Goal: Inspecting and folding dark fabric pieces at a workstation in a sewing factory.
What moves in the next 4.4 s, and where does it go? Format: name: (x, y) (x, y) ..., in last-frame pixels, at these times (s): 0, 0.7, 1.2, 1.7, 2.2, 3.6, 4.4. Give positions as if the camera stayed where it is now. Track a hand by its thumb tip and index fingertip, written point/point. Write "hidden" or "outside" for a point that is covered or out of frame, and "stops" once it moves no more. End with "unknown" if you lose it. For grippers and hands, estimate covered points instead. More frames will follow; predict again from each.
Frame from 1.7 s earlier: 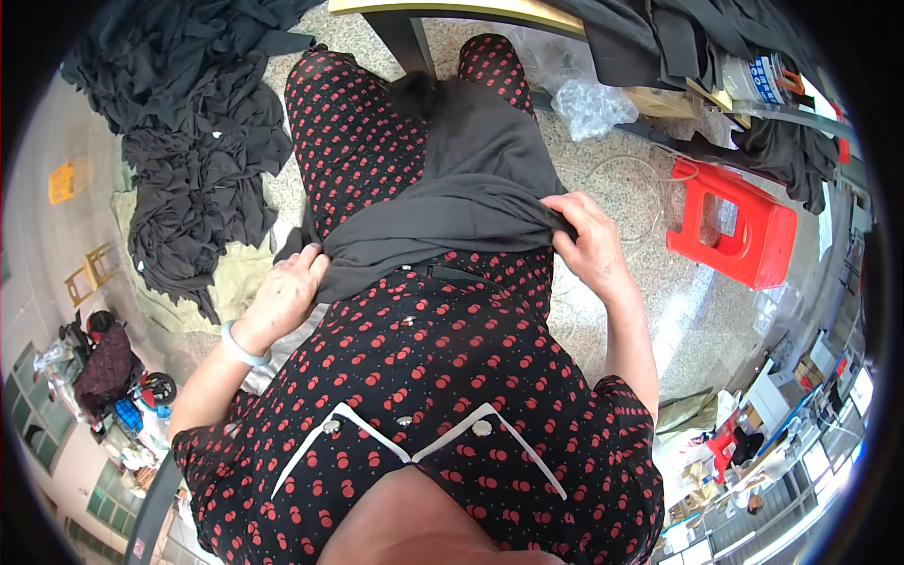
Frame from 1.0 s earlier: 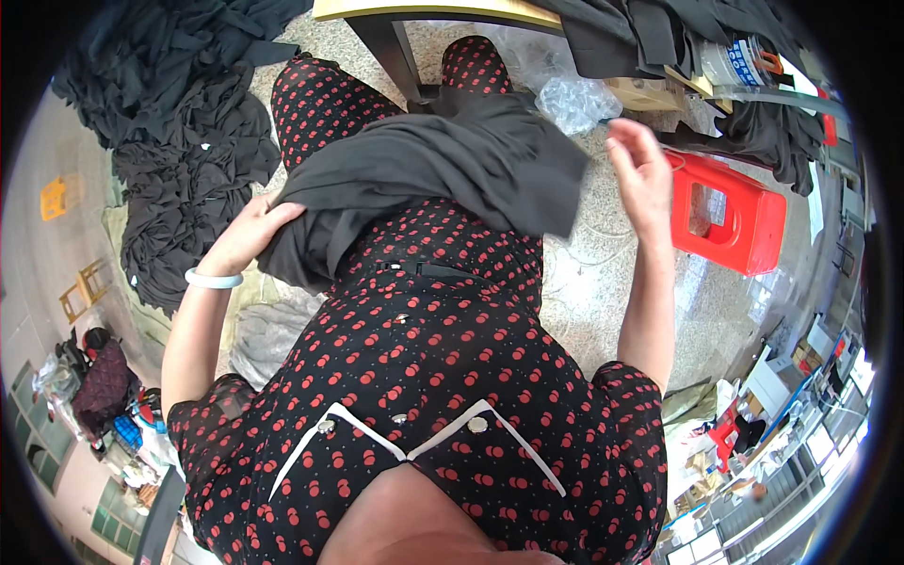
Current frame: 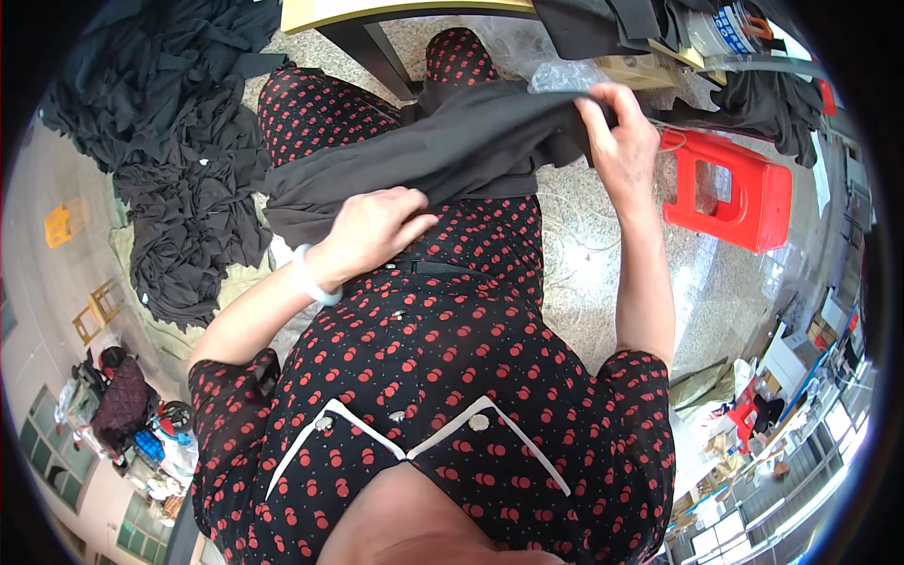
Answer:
dark gray garment: (431, 153) (404, 132) (400, 131) (384, 152) (394, 134) stops
left hand: (425, 220)/(417, 198) (466, 170)/(450, 167) (477, 172)/(462, 178) (487, 162)/(483, 162) (483, 161)/(478, 165) (425, 186)/(429, 179) (479, 149)/(463, 153)
right hand: (585, 104)/(594, 94) (484, 193)/(484, 183) (493, 195)/(490, 186) (499, 177)/(497, 170) (495, 170)/(490, 159) (456, 186)/(459, 176) (505, 175)/(502, 165)

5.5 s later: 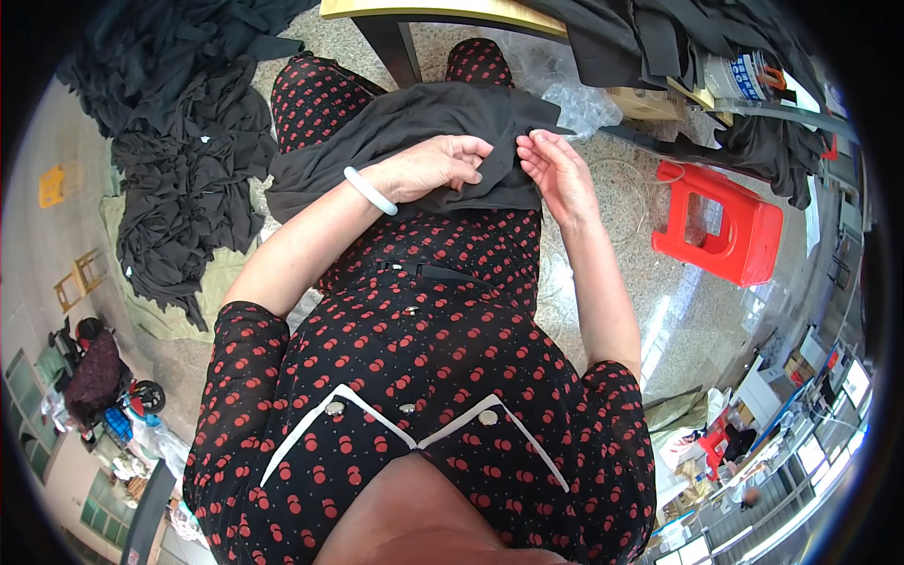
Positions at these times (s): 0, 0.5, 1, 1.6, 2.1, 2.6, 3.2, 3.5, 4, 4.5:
dark gray garment: (417, 123) (443, 116) (513, 172) (629, 145) (645, 175) (615, 163) (456, 240) (444, 119) (428, 111) (420, 150)
left hand: (483, 178)/(495, 162) (495, 171)/(523, 150) (511, 184)/(546, 138) (598, 271)/(674, 207) (411, 521)/outside (535, 164)/(550, 74) (460, 181)/(478, 173) outside outside outside
right hand: (539, 139)/(531, 137) (494, 187)/(544, 139) (433, 224)/(459, 152) (650, 204)/(637, 161) (800, 295)/(803, 234) (688, 219)/(697, 187) (518, 260)/(469, 207) (572, 138)/(542, 95) (580, 107)/(583, 68) (477, 74)/(468, 12)

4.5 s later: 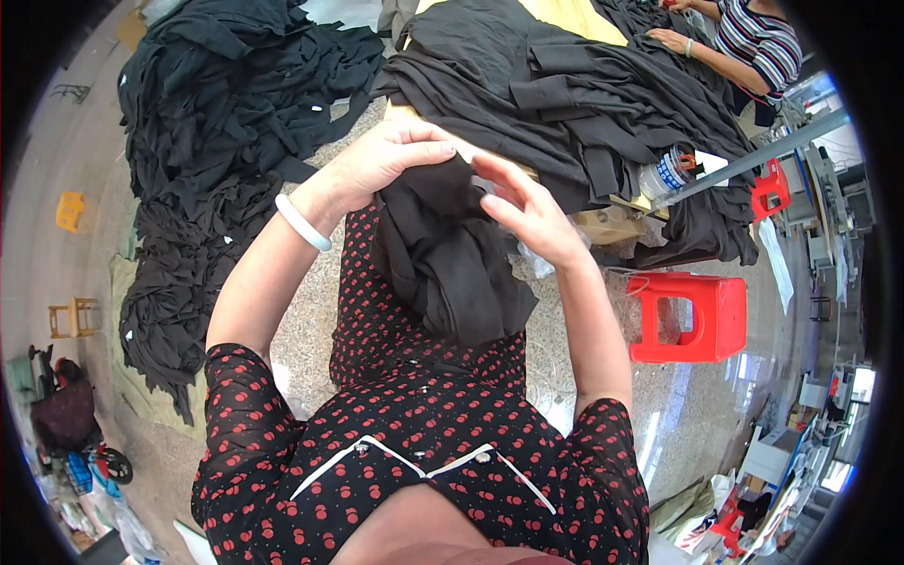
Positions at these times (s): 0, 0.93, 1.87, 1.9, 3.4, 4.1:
dark gray garment: (449, 254) (430, 234) (508, 249) (520, 249) (569, 311) (556, 324)
left hand: (452, 149)/(457, 157) (390, 124)/(396, 130) (483, 196)/(488, 185) (495, 215)/(501, 192) (562, 302)/(565, 302) (535, 327)/(531, 335)
right hand: (485, 207)/(478, 166) (461, 156)/(447, 153) (591, 172)/(570, 164) (617, 174)/(597, 164) (656, 270)/(642, 258) (632, 274)/(619, 265)

